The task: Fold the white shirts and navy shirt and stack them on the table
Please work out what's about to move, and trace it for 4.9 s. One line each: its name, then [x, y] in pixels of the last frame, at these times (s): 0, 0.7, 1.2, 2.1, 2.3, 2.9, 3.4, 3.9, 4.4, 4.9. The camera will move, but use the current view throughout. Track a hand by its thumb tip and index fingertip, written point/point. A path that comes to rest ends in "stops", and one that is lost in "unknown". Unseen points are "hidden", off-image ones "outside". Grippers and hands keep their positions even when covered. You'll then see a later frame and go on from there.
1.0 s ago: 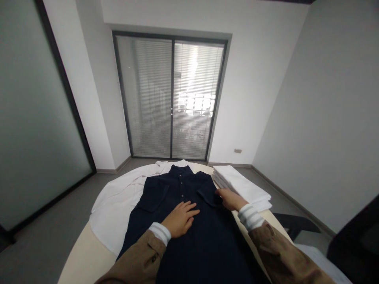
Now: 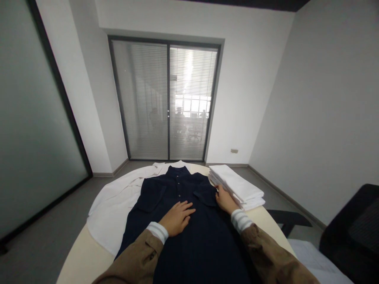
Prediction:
navy polo shirt: [181, 219] [180, 220] [177, 220] [187, 218] [188, 218] [185, 222] [186, 223] stops
left hand: [189, 218]/[197, 211] [185, 208]/[188, 199] [147, 191]/[145, 185] [172, 194]/[176, 186] [175, 199]/[177, 185] [172, 212]/[170, 208] [168, 233]/[160, 236] [180, 258]/[167, 261] [188, 241]/[180, 253] [169, 217]/[171, 216]
right hand: [218, 193]/[215, 188] [194, 196]/[202, 188] [181, 205]/[185, 194] unknown

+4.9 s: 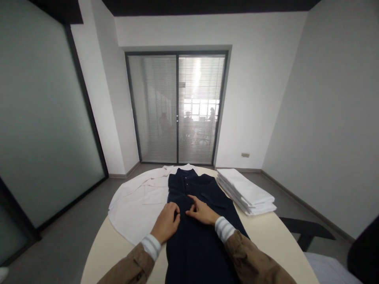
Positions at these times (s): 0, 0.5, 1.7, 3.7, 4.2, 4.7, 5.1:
navy polo shirt: [195, 222] [195, 219] [192, 204] [199, 220] [199, 217] [198, 216] [192, 217]
left hand: [178, 215]/[180, 214] [174, 188]/[174, 186] [174, 174]/[174, 171] [191, 243]/[196, 218] [191, 241]/[192, 227] [191, 234]/[197, 220] [190, 235]/[196, 219]
right hand: [186, 214]/[187, 196] [186, 216]/[180, 208] [211, 180]/[208, 173] unknown

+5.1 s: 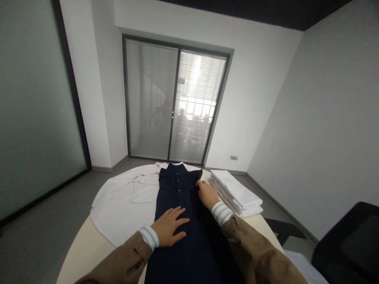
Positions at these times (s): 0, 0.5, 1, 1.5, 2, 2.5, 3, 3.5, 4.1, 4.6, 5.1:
navy polo shirt: [186, 218] [183, 219] [181, 221] [181, 221] [181, 220] [181, 214] [181, 209] [179, 209] [180, 214] [178, 216] [179, 212]
left hand: [184, 236]/[190, 220] [183, 237]/[190, 220] [184, 237]/[188, 216] [185, 238]/[189, 227] [187, 252]/[188, 253] [183, 237]/[195, 218] [183, 237]/[195, 216] [182, 237]/[191, 213] [183, 239]/[191, 215] [166, 187]/[167, 183] [167, 181]/[168, 179]
right hand: [201, 190]/[197, 186] [191, 213]/[190, 200] [188, 210]/[188, 215] [184, 212]/[188, 213] [187, 226]/[187, 231] [199, 185]/[198, 185] [197, 176]/[195, 174] [188, 177]/[189, 171] [185, 185]/[186, 182] [192, 189]/[192, 184] [192, 188]/[191, 180]

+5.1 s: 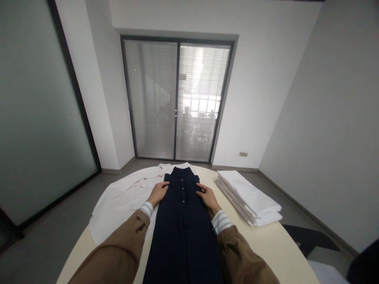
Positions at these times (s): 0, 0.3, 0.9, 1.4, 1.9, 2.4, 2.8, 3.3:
navy polo shirt: [182, 221] [184, 224] [185, 254] [185, 252] [192, 239] [195, 242] [197, 256] [197, 260]
left hand: [168, 186]/[170, 183] [167, 185]/[171, 180] [159, 214]/[161, 210] [164, 223]/[159, 219] [172, 198]/[170, 199] [178, 207]/[174, 197] [173, 235]/[170, 221] [175, 227]/[169, 221]
right hand: [196, 192]/[195, 184] [197, 189]/[196, 181] [212, 229]/[204, 198] [207, 226]/[207, 223] [216, 204]/[212, 201] [211, 202]/[212, 200] [222, 234]/[217, 217] [229, 248]/[215, 230]

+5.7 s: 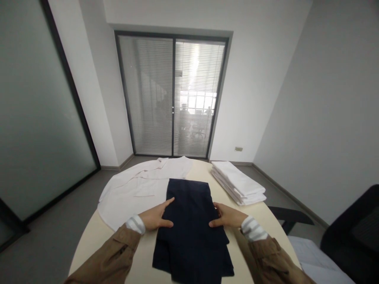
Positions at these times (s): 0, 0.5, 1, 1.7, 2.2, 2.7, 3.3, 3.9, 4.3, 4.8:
navy polo shirt: [192, 223] [191, 216] [193, 222] [193, 216] [192, 215] [193, 215] [193, 216] stops
right hand: [211, 226]/[204, 211] [206, 211]/[207, 193] [218, 238]/[204, 211] [216, 222]/[211, 188] [208, 216]/[208, 202] [216, 215]/[214, 211] [216, 225]/[215, 223] [208, 241]/[205, 227] [208, 254]/[208, 240] [202, 252]/[211, 249]

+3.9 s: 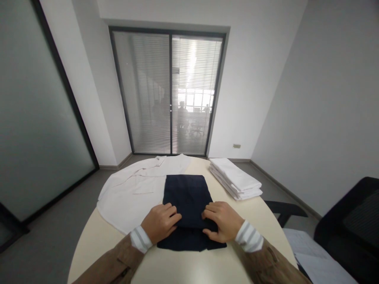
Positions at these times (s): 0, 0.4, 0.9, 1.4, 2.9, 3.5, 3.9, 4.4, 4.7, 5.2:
navy polo shirt: [190, 211] [190, 211] [189, 212] [189, 212] [190, 212] [187, 211] [192, 207] [190, 206] [190, 203] [190, 209]
left hand: [176, 222]/[180, 219] [180, 251]/[181, 236] [184, 247]/[184, 239] [183, 256]/[189, 216] [171, 193]/[171, 181] [173, 192]/[173, 182] [173, 198]/[174, 180] [173, 196]/[175, 187] [173, 194]/[173, 189] [170, 189]/[164, 192]
right hand: [205, 233]/[203, 220] [206, 246]/[206, 233] [200, 244]/[208, 241] [197, 249]/[187, 213] [203, 189]/[204, 177] [202, 194]/[199, 186] [204, 194]/[201, 186] [207, 196]/[202, 186] [208, 194]/[205, 191] [208, 191]/[205, 189]

